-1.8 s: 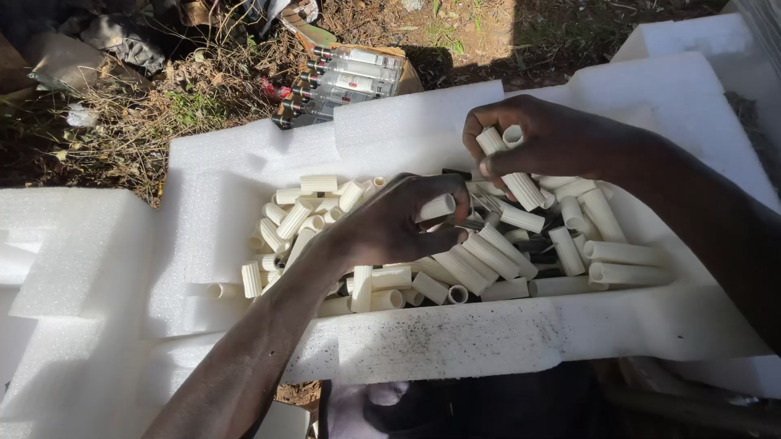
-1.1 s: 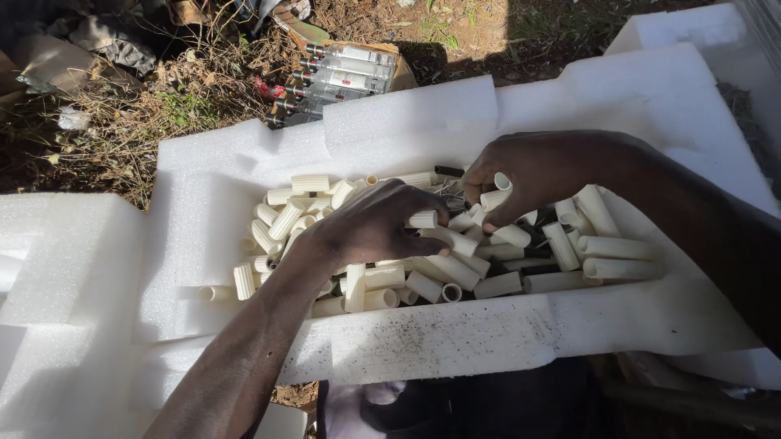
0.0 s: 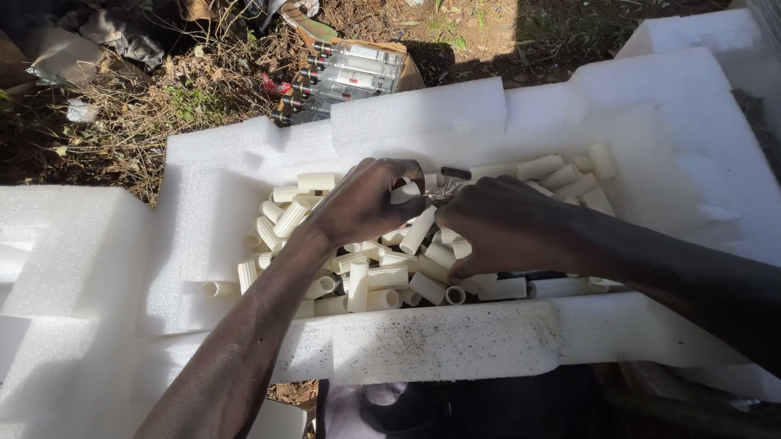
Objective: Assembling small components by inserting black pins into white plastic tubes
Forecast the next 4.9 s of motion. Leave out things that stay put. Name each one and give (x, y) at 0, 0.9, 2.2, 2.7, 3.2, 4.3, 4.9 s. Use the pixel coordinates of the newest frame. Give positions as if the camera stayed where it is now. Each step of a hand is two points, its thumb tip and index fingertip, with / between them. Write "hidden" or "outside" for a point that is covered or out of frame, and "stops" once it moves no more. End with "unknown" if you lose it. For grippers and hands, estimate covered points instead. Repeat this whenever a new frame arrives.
bunch of white plastic tubes: (458, 243) (463, 142) outside hidden hidden hidden hidden
white ribbed plastic tube: (405, 193) (410, 150) hidden hidden hidden hidden hidden
left hand: (426, 199)/(431, 185) (415, 160)/(433, 126) (496, 187)/(500, 146) (488, 196)/(503, 172) (493, 223)/(507, 186) (499, 217)/(516, 191) (501, 206)/(525, 184)
right hand: (440, 275)/(457, 239) (423, 168)/(431, 139) (767, 116)/outside outside (561, 185)/(552, 164) (545, 216)/(514, 184) (555, 226)/(522, 203)

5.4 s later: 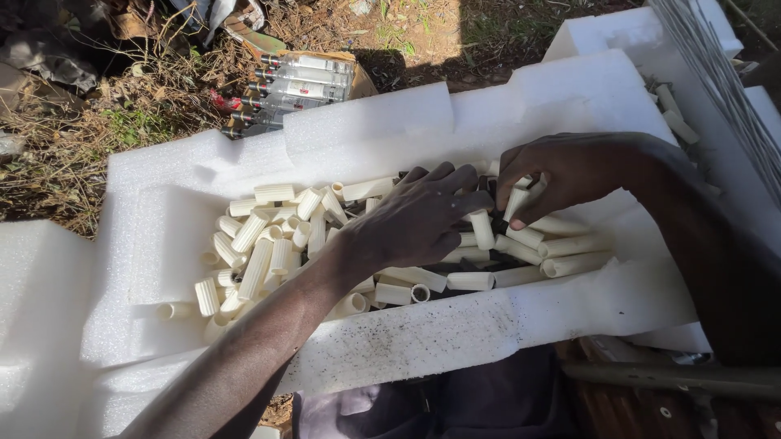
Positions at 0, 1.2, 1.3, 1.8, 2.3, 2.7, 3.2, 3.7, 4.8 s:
bunch of white plastic tubes: (520, 199) (514, 173) (513, 171) (512, 169) (521, 182) (515, 207) (508, 146) (469, 168) (455, 187)
white plastic tube: hidden hidden hidden (477, 243) (468, 211) (459, 176) (448, 170) (430, 147) (434, 150)
left hand: (451, 234)/(486, 203) (466, 256)/(481, 229) (463, 256)/(480, 228) (475, 259)/(459, 235) (472, 223)/(450, 210) (464, 187)/(429, 187) (466, 180)/(413, 184) (439, 156)/(405, 174) (431, 159)/(449, 123)
right hand: (515, 231)/(486, 212) (504, 210)/(495, 206) (506, 201)/(494, 202) (508, 193)/(495, 196) (513, 221)/(494, 212) (516, 245)/(502, 221) (506, 169)/(478, 158) (471, 183)/(454, 159) (453, 213)/(450, 178)

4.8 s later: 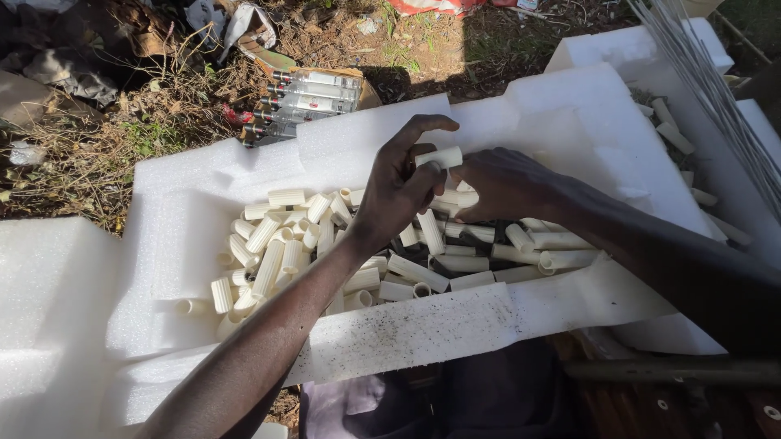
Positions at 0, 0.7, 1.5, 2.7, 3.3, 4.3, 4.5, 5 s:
bunch of white plastic tubes: (459, 195) (478, 165) (434, 223) (728, 218) hidden hidden hidden hidden
white plastic tube: (439, 159) (394, 155) hidden (478, 191) (485, 182) (537, 168) hidden hidden
small bunch of white plastic tubes: hidden hidden hidden hidden hidden hidden (527, 165) (603, 134)
left hand: (436, 167)/(454, 134) (405, 168)/(431, 163) (419, 250)/(412, 221) (473, 209)/(492, 187) (492, 205)/(493, 172) (542, 125)/(539, 78) (543, 83)/(549, 61) (515, 198)/(562, 147)
right hand: (457, 220)/(454, 187) (475, 194)/(482, 179) (438, 250)/(419, 216) (708, 234)/(731, 216) (727, 162)/(721, 152) (527, 138)/(509, 145) (519, 137)/(496, 130) (599, 97)/(593, 77)

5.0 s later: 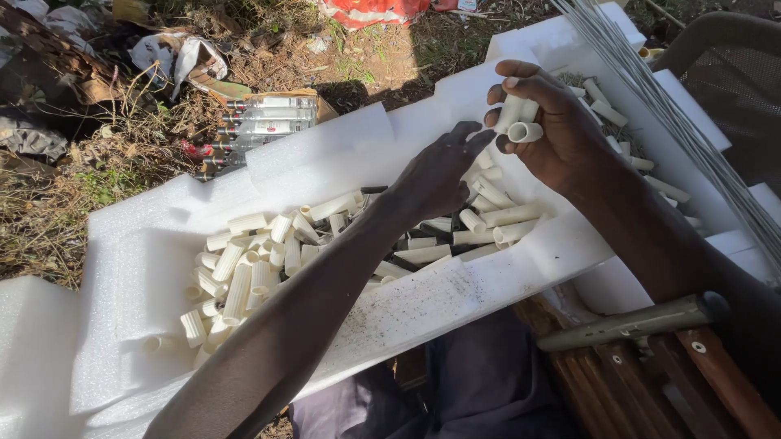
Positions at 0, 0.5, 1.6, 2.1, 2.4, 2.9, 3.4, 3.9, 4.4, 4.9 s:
small bunch of white plastic tubes: (517, 118) (511, 122) (471, 187) (482, 133) (479, 138) (479, 137) (487, 121) (473, 144) hidden hidden
white plastic tube: hidden hidden hidden hidden hidden hidden (481, 208) (399, 165) (387, 161) (375, 143)
black pin: hidden hidden hidden hidden hidden hidden hidden (423, 176) (407, 168) (405, 160)
left hand: (462, 189)/(493, 135) (474, 192)/(483, 153) (434, 213)/(445, 190) (483, 226)/(500, 172) (480, 244)/(505, 208) (487, 231)/(503, 211) (473, 213)/(494, 203) (399, 167)/(417, 159) (378, 166)/(402, 148) (373, 146)/(386, 129)
right hand: (506, 86)/(499, 69) (477, 137)/(477, 144) (477, 204)/(465, 188) (468, 155)/(466, 151) (467, 158)/(466, 156) (468, 156)/(464, 152) (458, 139)/(462, 142) (456, 165)/(456, 160) (420, 189)/(419, 191) (413, 175)/(417, 198)

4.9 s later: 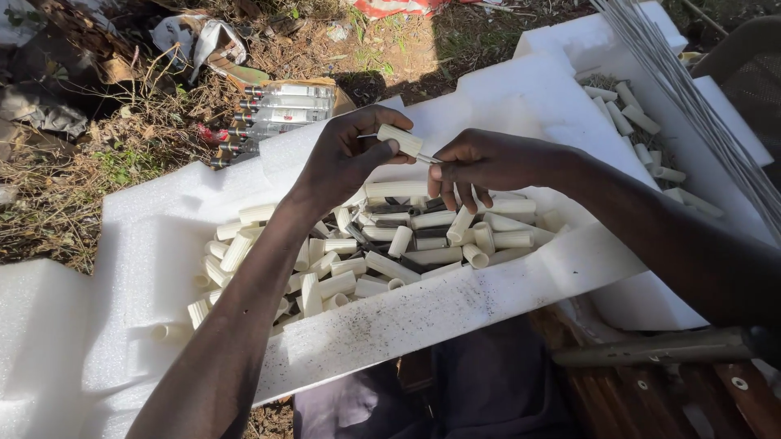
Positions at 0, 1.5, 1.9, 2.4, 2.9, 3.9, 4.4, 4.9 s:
white plastic tube: (399, 140) (394, 131) (429, 228) (419, 224) (403, 186) (412, 189) (399, 153) (388, 137)
black pin: (430, 160) (451, 103) hidden hidden hidden hidden hidden hidden
bunch of white plastic tubes: hidden hidden hidden hidden (464, 166) (478, 160) (482, 200) (463, 149)
left hand: (397, 143)/(412, 125) (383, 126)/(394, 120) (402, 165)/(412, 155) (437, 246)/(441, 214) (427, 191)/(415, 174) (403, 202)/(423, 178) (420, 161)/(409, 159) (403, 138)/(416, 123)
right hand: (437, 176)/(440, 200) (445, 121)/(423, 127) (448, 131)/(442, 145) (449, 163)/(442, 153) (471, 170)/(454, 159) (486, 180)/(477, 160) (500, 221)/(492, 202) (456, 171)/(454, 148)

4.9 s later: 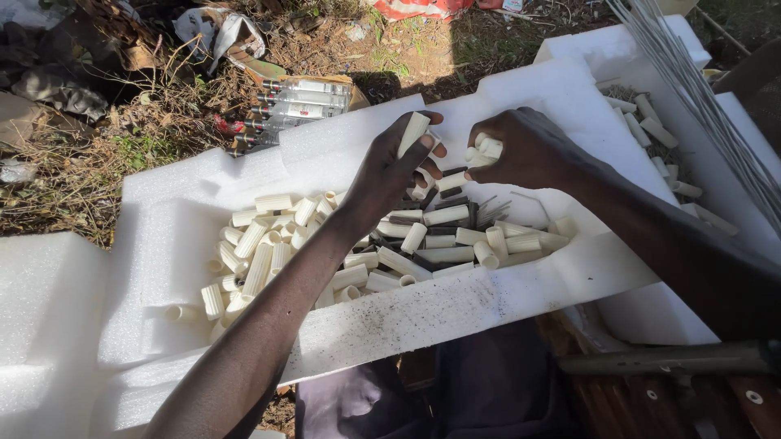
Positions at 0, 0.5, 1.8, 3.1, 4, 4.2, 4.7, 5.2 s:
white plastic tube: (414, 134) (422, 165) (434, 187) (424, 121) (765, 106) (771, 118) hidden hidden
bunch of white plastic tubes: (484, 151) (449, 183) (467, 179) (476, 147) (708, 185) hidden hidden hidden
left hand: (428, 136)/(441, 123) (423, 177)/(422, 163) (437, 209)/(425, 199) (443, 127)/(433, 137) outside/(750, 130) (764, 144)/(751, 158) (712, 171)/(704, 149) (684, 208)/(727, 138)
right hand: (476, 173)/(475, 150) (447, 197)/(439, 182) (470, 194)/(468, 166) (463, 175)/(461, 160) (690, 200)/(705, 190) (749, 146)/(742, 146) (724, 150)/(693, 151) (701, 169)/(692, 162)

